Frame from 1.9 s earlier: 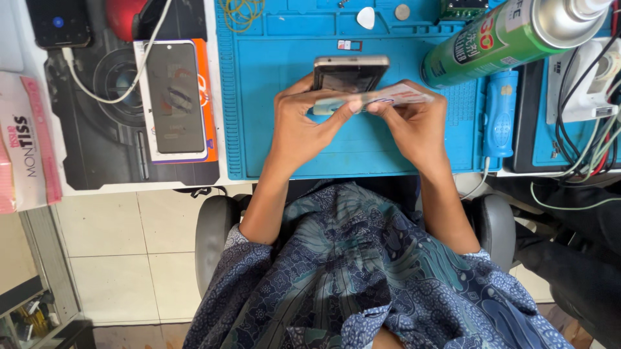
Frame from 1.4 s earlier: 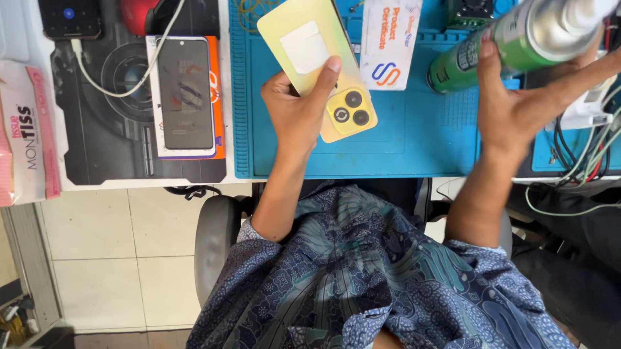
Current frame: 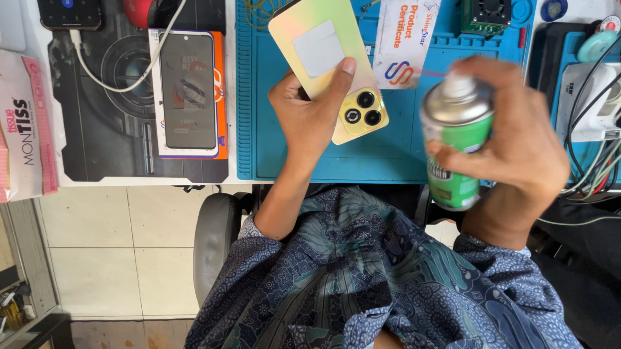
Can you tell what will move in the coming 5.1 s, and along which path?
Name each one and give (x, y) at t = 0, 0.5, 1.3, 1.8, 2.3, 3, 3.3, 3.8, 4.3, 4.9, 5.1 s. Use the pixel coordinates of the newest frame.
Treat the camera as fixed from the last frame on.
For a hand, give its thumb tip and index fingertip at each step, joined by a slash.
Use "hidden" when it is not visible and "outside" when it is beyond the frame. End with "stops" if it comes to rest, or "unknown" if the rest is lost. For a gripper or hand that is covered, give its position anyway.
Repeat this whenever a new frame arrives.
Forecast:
yellow smartphone: (328, 68) (320, 56) (353, 78) (354, 78) (357, 77) (360, 81) (363, 68) (354, 141) (367, 122) (369, 118) (369, 117)
white product certificate card: (406, 43) (411, 39) (416, 91) (416, 96) (420, 100) (421, 107) (428, 100) (408, 130) stops
green spray can: (456, 141) (529, 64) stops
left hand: (347, 64)/(345, 62) (351, 66)/(340, 60) (374, 96)/(362, 72) (381, 90)/(369, 75) (380, 88)/(369, 76) (382, 87)/(372, 74) (384, 93)/(371, 74) (353, 150)/(365, 131) (359, 144)/(369, 116) (355, 145)/(367, 117) (356, 149)/(365, 119)
right hand: (434, 143)/(468, 62) (515, 74)/(620, 41) (387, 95)/(379, 95) (389, 101)/(384, 99) (390, 105)/(387, 106) (393, 113)/(395, 120) (400, 103)/(397, 107) (387, 121)/(383, 120) (396, 124)/(392, 115) (398, 119)/(395, 110) (394, 118)/(392, 109)

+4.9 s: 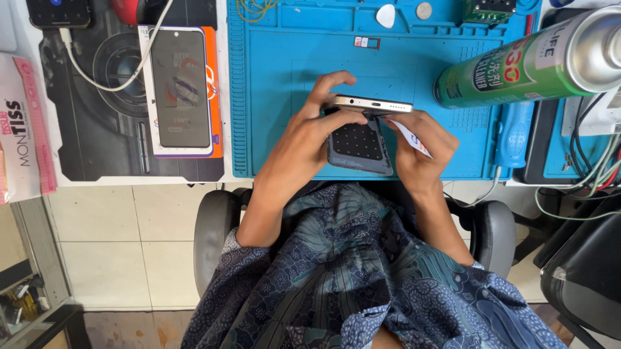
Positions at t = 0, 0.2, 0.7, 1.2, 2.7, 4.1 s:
white product certificate card: (409, 137) (409, 135) (412, 134) (413, 139) (397, 133) (404, 138)

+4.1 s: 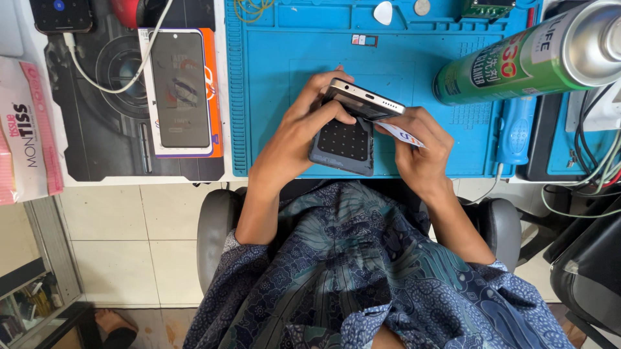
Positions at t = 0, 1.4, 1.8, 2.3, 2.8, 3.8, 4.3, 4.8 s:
yellow smartphone: (357, 114) (361, 110) (347, 74) (314, 65) (291, 62) (339, 95) stops
white product certificate card: (400, 134) (400, 132) (425, 115) (417, 85) (417, 42) (485, 26) (442, 98) (426, 136)
left hand: (343, 143)/(347, 123) (349, 142)/(351, 115) (345, 99)/(340, 84) (324, 69)/(320, 58) (304, 60)/(212, 43) (372, 141)/(317, 63) (377, 131)/(316, 65) (364, 131)/(331, 61)
right hand: (392, 125)/(387, 117) (400, 124)/(388, 119) (412, 113)/(405, 104) (397, 104)/(390, 93) (385, 67)/(382, 52) (456, 28)/(463, 10) (400, 106)/(416, 100) (383, 104)/(399, 102)

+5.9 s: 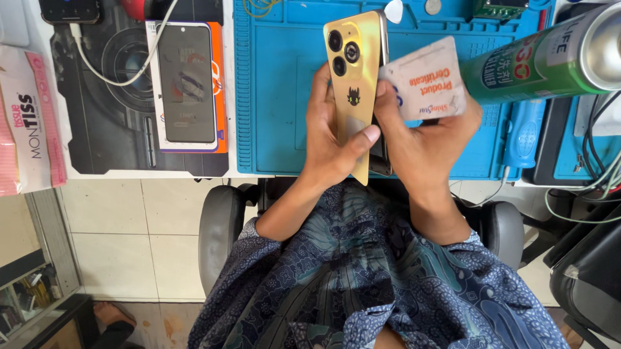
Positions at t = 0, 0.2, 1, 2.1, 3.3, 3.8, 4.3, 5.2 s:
yellow smartphone: (356, 92) (369, 106) (366, 85) (362, 81) (352, 93) (353, 99) (353, 106) (361, 94)
white product certificate card: (423, 81) (459, 67) (444, 91) (426, 98) (417, 123) (407, 130) (407, 139) (406, 130)
left hand: (376, 128)/(347, 59) (382, 144)/(353, 72) (392, 118)/(337, 35) (384, 91)/(330, 51) (383, 98)/(371, 98) (381, 119)/(358, 106) (384, 125)/(348, 107) (385, 112)/(354, 93)
right hand: (381, 83)/(395, 78) (409, 64)/(423, 58) (403, 67)/(401, 65) (406, 75)/(405, 80) (391, 106)/(401, 101) (394, 104)/(400, 99) (393, 108)/(399, 105) (403, 111)/(402, 93)

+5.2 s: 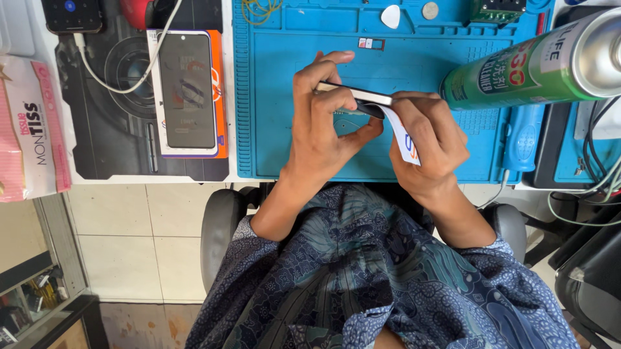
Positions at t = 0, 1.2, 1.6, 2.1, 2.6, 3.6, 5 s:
yellow smartphone: (357, 99) (361, 97) (357, 93) (350, 82) (344, 72) (355, 64) (345, 64)
white product certificate card: (402, 135) (398, 134) (427, 119) (422, 94) (405, 84) (428, 32) (348, 119)
left hand: (381, 116)/(349, 98) (384, 118)/(357, 98) (386, 106)/(376, 75) (377, 102)/(310, 45) (352, 106)/(303, 40) (343, 63)/(344, 35) (335, 41)/(333, 34)
right hand: (399, 116)/(397, 98) (392, 119)/(400, 100) (400, 98)/(403, 95) (381, 94)/(387, 74) (367, 87)/(383, 65) (405, 62)/(412, 37) (359, 116)/(376, 124)

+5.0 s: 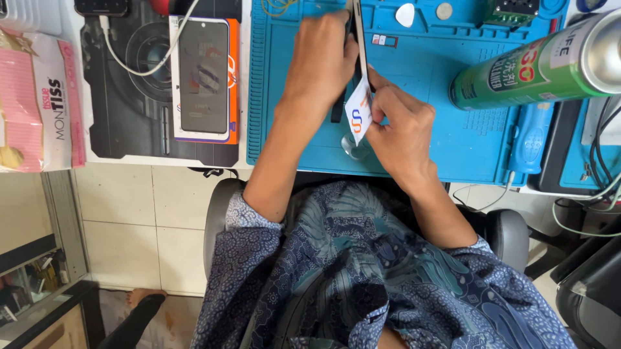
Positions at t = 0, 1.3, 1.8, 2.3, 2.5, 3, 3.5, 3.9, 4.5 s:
yellow smartphone: (358, 56) (363, 52) (364, 51) (363, 51) (364, 51) (364, 50) (363, 50) (356, 50) (344, 53)
white product certificate card: (358, 110) (376, 101) (381, 100) (381, 99) (389, 95) (388, 95) (389, 95) (369, 102) (351, 107)
left hand: (349, 33)/(347, 27) (352, 32)/(348, 31) (350, 30)/(347, 29) (348, 30)/(348, 24) (348, 31)/(348, 27) (348, 32)/(344, 30) (344, 32)/(336, 30) (349, 25)/(342, 16) (337, 19)/(325, 14)
right hand: (369, 108)/(386, 115) (374, 97)/(393, 110) (376, 92)/(395, 107) (377, 92)/(395, 107) (376, 88)/(384, 80) (377, 88)/(385, 82) (377, 87)/(386, 82) (367, 101)/(389, 110) (358, 101)/(380, 112)

